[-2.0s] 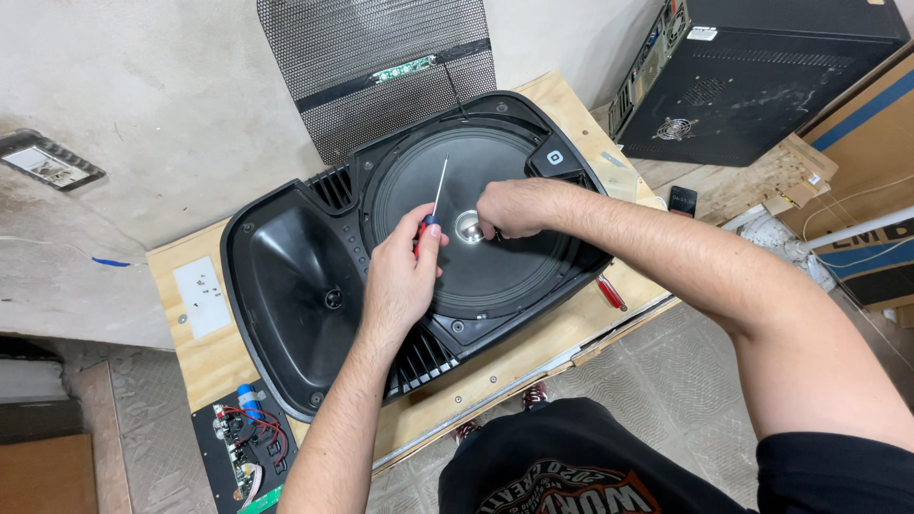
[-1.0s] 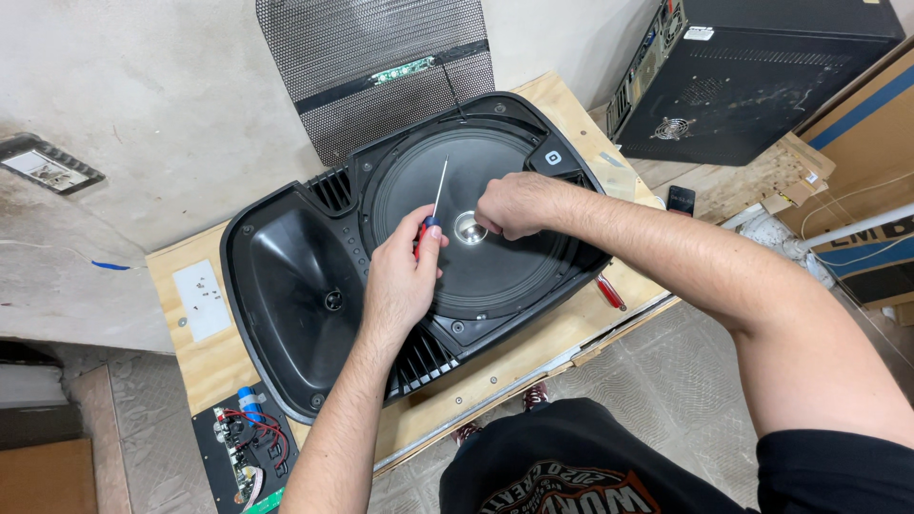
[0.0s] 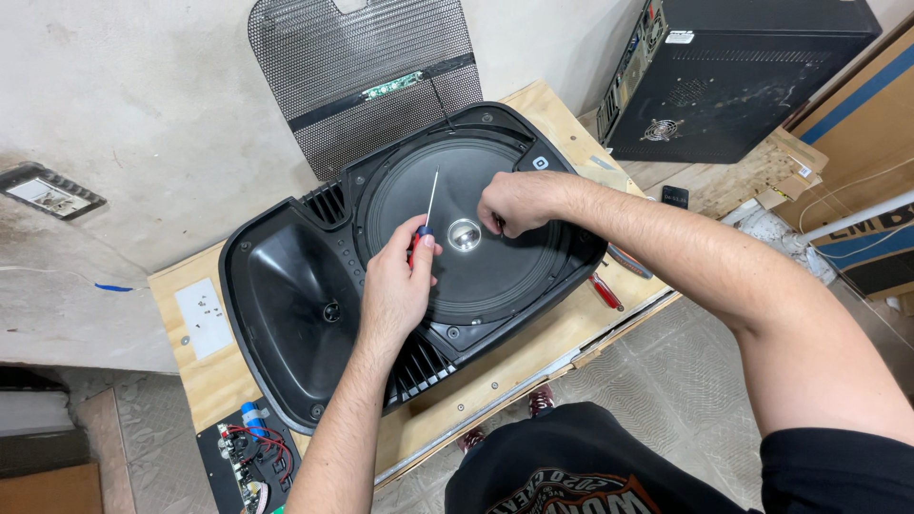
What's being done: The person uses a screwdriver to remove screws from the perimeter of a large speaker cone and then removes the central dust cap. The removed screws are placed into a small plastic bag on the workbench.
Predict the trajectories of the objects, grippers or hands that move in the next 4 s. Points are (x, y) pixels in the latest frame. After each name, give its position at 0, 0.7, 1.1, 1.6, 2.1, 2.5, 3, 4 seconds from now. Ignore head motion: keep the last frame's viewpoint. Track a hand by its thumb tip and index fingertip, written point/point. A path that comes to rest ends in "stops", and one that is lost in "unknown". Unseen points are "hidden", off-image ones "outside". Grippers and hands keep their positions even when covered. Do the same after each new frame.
right hand: (512, 231)/(499, 232) (475, 224)/(474, 220) (472, 229)/(475, 222) (474, 241)/(477, 230) (472, 234)/(483, 227) (476, 230)/(485, 224) (483, 226)/(489, 224) (491, 224)/(484, 223)

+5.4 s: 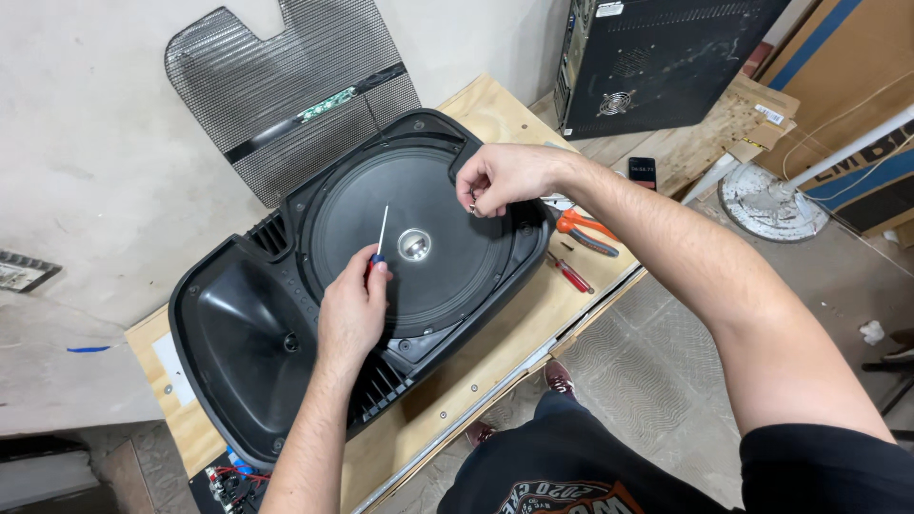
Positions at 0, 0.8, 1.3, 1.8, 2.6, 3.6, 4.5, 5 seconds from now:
red and blue screwdriver: (377, 258) (365, 263) (360, 271) (383, 266) (430, 268) stops
bunch of small metal screws: (474, 208) (538, 166) (549, 224) (551, 231) (559, 188) (532, 197) (514, 178) (513, 178)
left hand: (381, 265)/(382, 249) (376, 263)/(368, 249) (372, 268)/(359, 256) (397, 261)/(382, 255) (513, 142)/(513, 151) (516, 184)/(513, 179) (514, 165)/(512, 165) (510, 174)/(508, 170)
right hand: (482, 213)/(472, 210) (548, 162)/(542, 163) (556, 226)/(550, 219) (558, 230)/(550, 226) (563, 187)/(555, 181) (532, 191)/(528, 189) (525, 191)/(524, 194) (526, 191)/(523, 197)

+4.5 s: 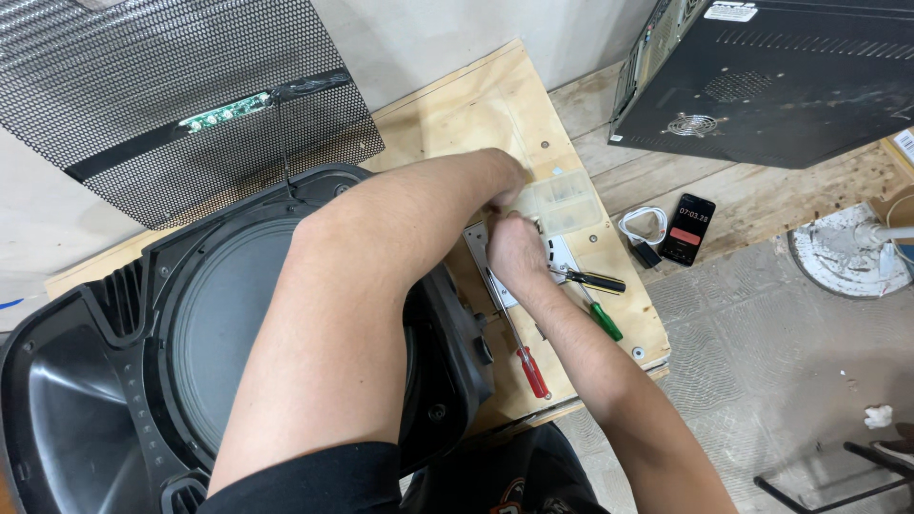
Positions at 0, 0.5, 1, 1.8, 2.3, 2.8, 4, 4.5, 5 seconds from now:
red and blue screwdriver: (316, 361) (316, 361) (316, 361) (316, 361) (316, 361) (316, 361) (316, 361) (316, 361) (300, 347)
bunch of small metal screws: (496, 214) (495, 214) (496, 212) (511, 225) hidden hidden hidden hidden hidden
clear plastic compartment box: (546, 204) (546, 204) (547, 203) (545, 206) (517, 239) (520, 260) stops
left hand: (496, 204)/(498, 196) (491, 209)/(495, 196) (493, 211)/(497, 196) (501, 200)/(509, 194) (498, 200)/(495, 211) (239, 406)/(228, 389) (217, 451)/(205, 426) (215, 453)/(207, 428) (222, 441)/(204, 418)
right hand: (500, 242)/(501, 239) (501, 242)/(500, 242) (500, 245)/(496, 245) (540, 239)/(534, 230) (517, 243)/(518, 233) (357, 349)/(340, 307) (362, 339)/(337, 313) (366, 340)/(350, 306) (243, 429)/(268, 368)

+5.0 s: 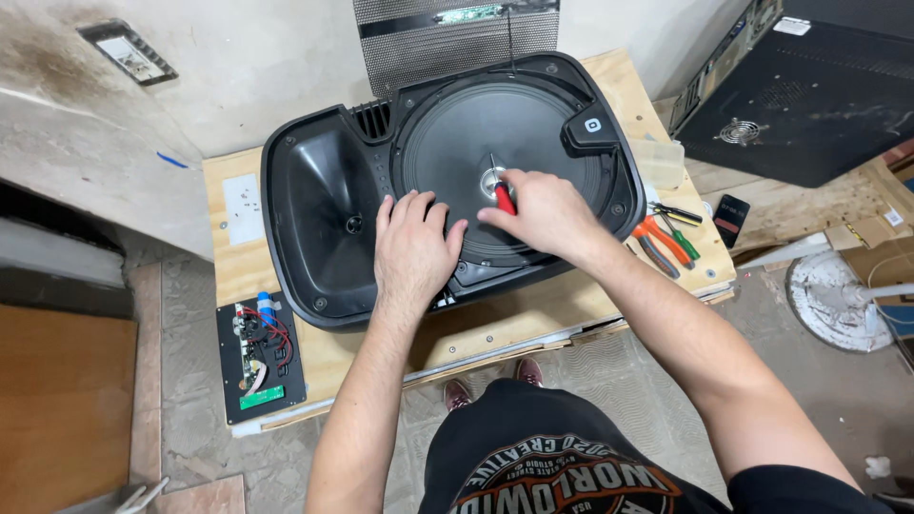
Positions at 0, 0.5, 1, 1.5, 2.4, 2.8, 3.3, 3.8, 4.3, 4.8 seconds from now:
red and blue screwdriver: (501, 191) (592, 226) (606, 250) (601, 255) (609, 285) (647, 216) (561, 102) (580, 41) outside (531, 74)
round black speaker cone: (494, 181) (494, 181) (494, 181) (498, 178) (505, 177) (493, 194) (489, 207) stops
thin black wire: (510, 40) (510, 40) (510, 40) (510, 40) (510, 40) (510, 40) (510, 40) (518, 44) (562, 0) (519, 52)
left hand: (463, 223)/(444, 209) (511, 231)/(506, 203) (534, 248)/(536, 229) (532, 250)/(534, 231) (535, 249)/(534, 254) (539, 254)/(539, 253) (515, 276)/(522, 263) (500, 276)/(514, 263) (499, 277)/(516, 258) (506, 276)/(519, 255)
right hand: (484, 213)/(501, 180) (606, 235)/(601, 234) (617, 258)/(624, 261) (607, 264)/(620, 265) (615, 291)/(592, 276) (651, 233)/(632, 221) (568, 117)/(563, 99) (551, 90)/(551, 78) outside (539, 85)/(535, 92)

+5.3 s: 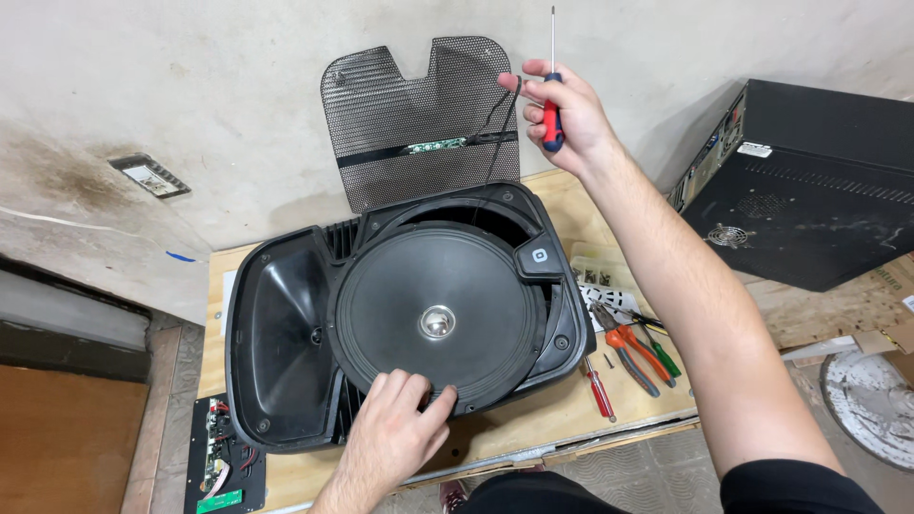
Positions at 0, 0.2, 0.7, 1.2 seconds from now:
red and blue screwdriver: (553, 86) (532, 107) (512, 184) (521, 188)
thin black wire: (506, 114) (502, 135) (496, 189) (509, 211)
left hand: (434, 411)/(445, 390) (446, 409)/(447, 387) (417, 380)/(441, 364) (374, 394)/(412, 380)
right hand: (529, 86)/(529, 70) (501, 125)/(502, 106) (502, 196)/(496, 194) (511, 201)/(505, 198)

